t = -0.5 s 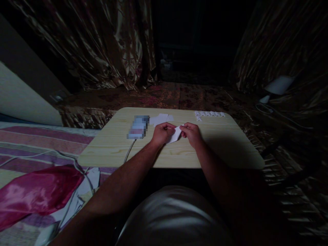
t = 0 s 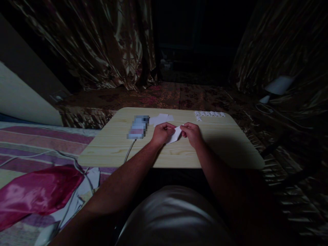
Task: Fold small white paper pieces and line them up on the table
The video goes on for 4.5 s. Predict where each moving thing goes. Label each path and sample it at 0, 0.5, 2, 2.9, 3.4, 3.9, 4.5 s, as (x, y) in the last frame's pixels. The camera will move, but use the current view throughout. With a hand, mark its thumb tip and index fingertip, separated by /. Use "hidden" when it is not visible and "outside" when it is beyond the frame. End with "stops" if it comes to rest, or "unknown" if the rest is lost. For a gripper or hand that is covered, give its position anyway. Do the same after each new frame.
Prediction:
right hand: (180, 126)/(183, 130) (180, 126)/(183, 130) (181, 127)/(182, 130) (188, 121)/(187, 125) (179, 128)/(182, 134) (178, 129)/(181, 133) (176, 131)/(180, 135)

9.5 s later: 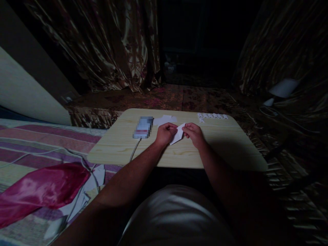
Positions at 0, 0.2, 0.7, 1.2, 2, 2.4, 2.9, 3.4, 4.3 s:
white paper piece: (179, 134) (179, 135) (178, 136) (177, 136) (179, 133) (179, 132) (186, 130) (185, 131) (179, 131)
left hand: (178, 130)/(177, 128) (179, 131)/(178, 128) (178, 131)/(178, 129) (177, 131)/(178, 129) (176, 129)/(177, 127) (175, 128)/(177, 126) (182, 135)/(184, 132) (181, 134)/(184, 130) (176, 129)/(178, 126)

